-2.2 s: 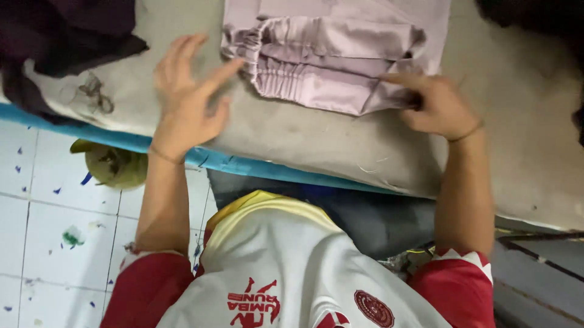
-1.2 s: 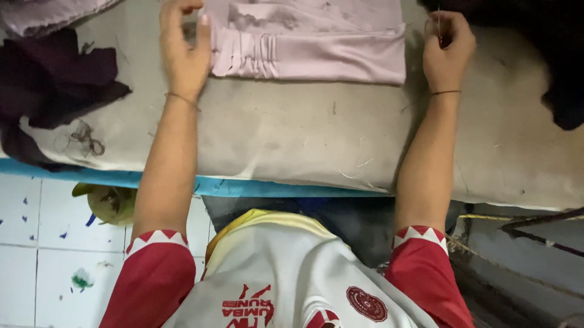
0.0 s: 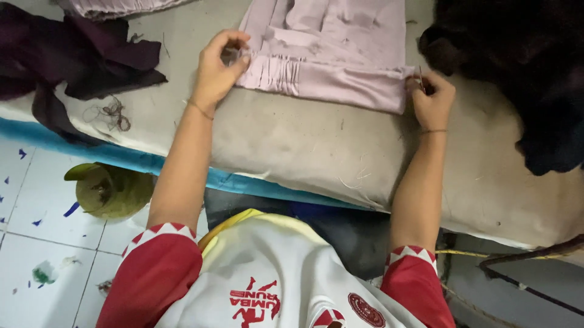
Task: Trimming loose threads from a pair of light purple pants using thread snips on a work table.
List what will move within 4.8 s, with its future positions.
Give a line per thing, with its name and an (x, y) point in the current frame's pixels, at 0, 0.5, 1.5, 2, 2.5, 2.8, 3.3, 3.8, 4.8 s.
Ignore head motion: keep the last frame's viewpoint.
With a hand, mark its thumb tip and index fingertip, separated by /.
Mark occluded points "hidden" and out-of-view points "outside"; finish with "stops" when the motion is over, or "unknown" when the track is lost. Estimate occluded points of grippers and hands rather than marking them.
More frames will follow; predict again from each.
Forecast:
light purple satin pants: (324, 53) (319, 80) (319, 80) (319, 81) (318, 83) (319, 79) (319, 78) (324, 63) (323, 51)
red-handled thread snips: (425, 84) (449, 130) (411, 101) (386, 92) (392, 94) (388, 102) (421, 102) (446, 119) (452, 125)
left hand: (245, 58)/(248, 40) (233, 81)/(239, 61) (258, 81)/(266, 72) (268, 89)/(263, 90) (203, 74)/(191, 71) (297, 76)/(301, 67) (238, 93)/(235, 77) (301, 49)/(297, 51) outside
right hand: (412, 83)/(409, 82) (426, 125)/(423, 126) (397, 103)/(395, 91) (372, 92)/(378, 79) (375, 93)/(378, 73) (369, 101)/(372, 83) (406, 97)/(408, 91) (437, 119)/(456, 103) outside

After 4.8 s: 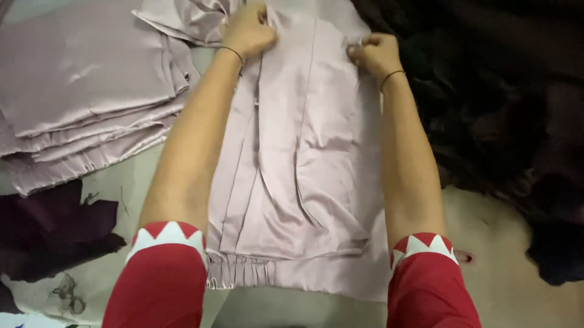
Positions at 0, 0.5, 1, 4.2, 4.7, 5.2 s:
light purple satin pants: (299, 159) (301, 209) (296, 213) (126, 71) (120, 80) (103, 64)
left hand: (272, 32)/(271, 21) (235, 181)/(243, 167) (229, 286)/(241, 256) unknown
right hand: (350, 52)/(363, 54) (398, 196)/(404, 190) (356, 301)/(350, 268) (192, 71)/(197, 69) (197, 151)/(193, 130) (363, 158)/(360, 149)

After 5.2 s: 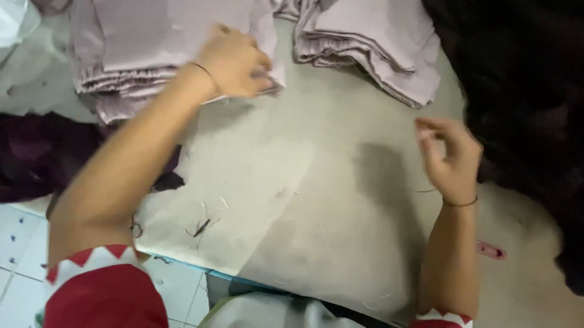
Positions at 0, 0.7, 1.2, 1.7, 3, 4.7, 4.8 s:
light purple satin pants: (372, 41) (387, 51) (399, 57) (413, 65) (362, 196) (364, 150) (362, 149)
left hand: (266, 83)/(266, 68) (371, 61)/(388, 30) unknown
right hand: (417, 132)/(415, 123) (409, 127)/(435, 109) (410, 127)/(434, 108) (426, 121)/(445, 107) (396, 309)/(403, 284) (444, 106)/(456, 86) (452, 101)/(466, 84)

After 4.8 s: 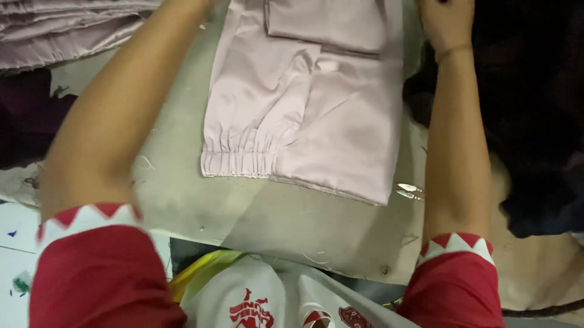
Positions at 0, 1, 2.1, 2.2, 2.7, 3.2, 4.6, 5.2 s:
light purple satin pants: (306, 98) (304, 134) (288, 143) (288, 143) (279, 153) (279, 152) (285, 151) (286, 152)
red-handled thread snips: (412, 192) (435, 197) (395, 132) (392, 152) (362, 164) (355, 162) (366, 184) (360, 177)
left hand: outside/(231, 1) (220, 181)/(196, 140) (329, 159)/(329, 162) (329, 158)/(329, 163) (318, 155)/(330, 158) (319, 154)/(332, 158) (329, 180)/(329, 180) (335, 178)/(333, 178)
right hand: (403, 38)/(420, 16) (429, 198)/(436, 197) (389, 137)/(378, 129) (381, 148)/(366, 139) (340, 171)/(361, 167) (336, 169)/(362, 168) (348, 196)/(359, 195) (341, 183)/(351, 183)

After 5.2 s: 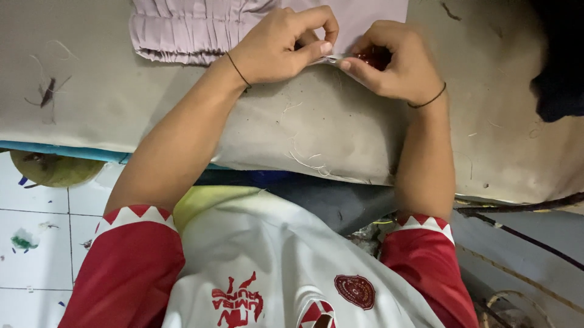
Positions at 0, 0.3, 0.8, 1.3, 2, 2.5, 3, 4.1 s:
light purple satin pants: (260, 18) (261, 18) (256, 26) (278, 34) (281, 13) (281, 23) (282, 32) (286, 9)
red-handled thread snips: (363, 59) (360, 58) (364, 53) (352, 54) (335, 74) (335, 75) (355, 56) outside
left hand: (331, 47)/(328, 46) (332, 47)/(328, 47) (327, 35)/(327, 39) (301, 95)/(285, 75) (287, 75)/(290, 74) (287, 78)/(291, 75) (225, 135)/(231, 131) (247, 69)/(241, 69)
right hand: (340, 62)/(353, 60) (336, 59)/(352, 62) (339, 54)/(352, 61) (327, 74)/(334, 48) (320, 86)/(316, 71) (319, 84)/(315, 71) (339, 57)/(334, 46) outside

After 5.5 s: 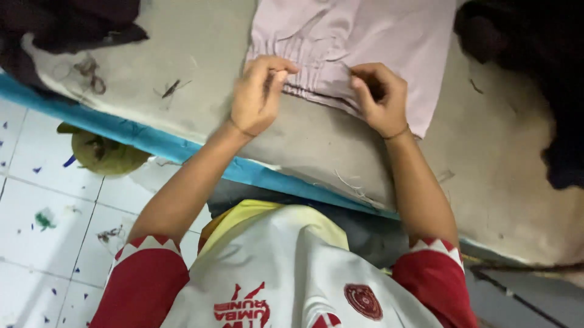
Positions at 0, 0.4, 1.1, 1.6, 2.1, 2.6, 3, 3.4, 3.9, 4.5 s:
light purple satin pants: (351, 50) (356, 57) (366, 53) (359, 59) (361, 11) (358, 17) (364, 11) (372, 0) stops
red-handled thread snips: (365, 84) (433, 86) (457, 82) (427, 66) (382, 36) (382, 44) (393, 33) (372, 31) (373, 33) (366, 39)
left hand: (281, 73)/(292, 69) (246, 78)/(225, 48) (292, 14)/(282, 28) (347, 29)/(341, 31) (341, 34)/(355, 17) (346, 32)/(346, 25) (343, 3)/(345, 1) outside outside outside
right hand: (354, 78)/(352, 75) (396, 98)/(408, 99) (435, 73)/(450, 91) (418, 60)/(418, 80) (369, 41)/(367, 31) (369, 43)/(367, 33) (381, 26)/(382, 12) (362, 26)/(371, 16) (363, 29)/(367, 22) (355, 33)/(359, 26)

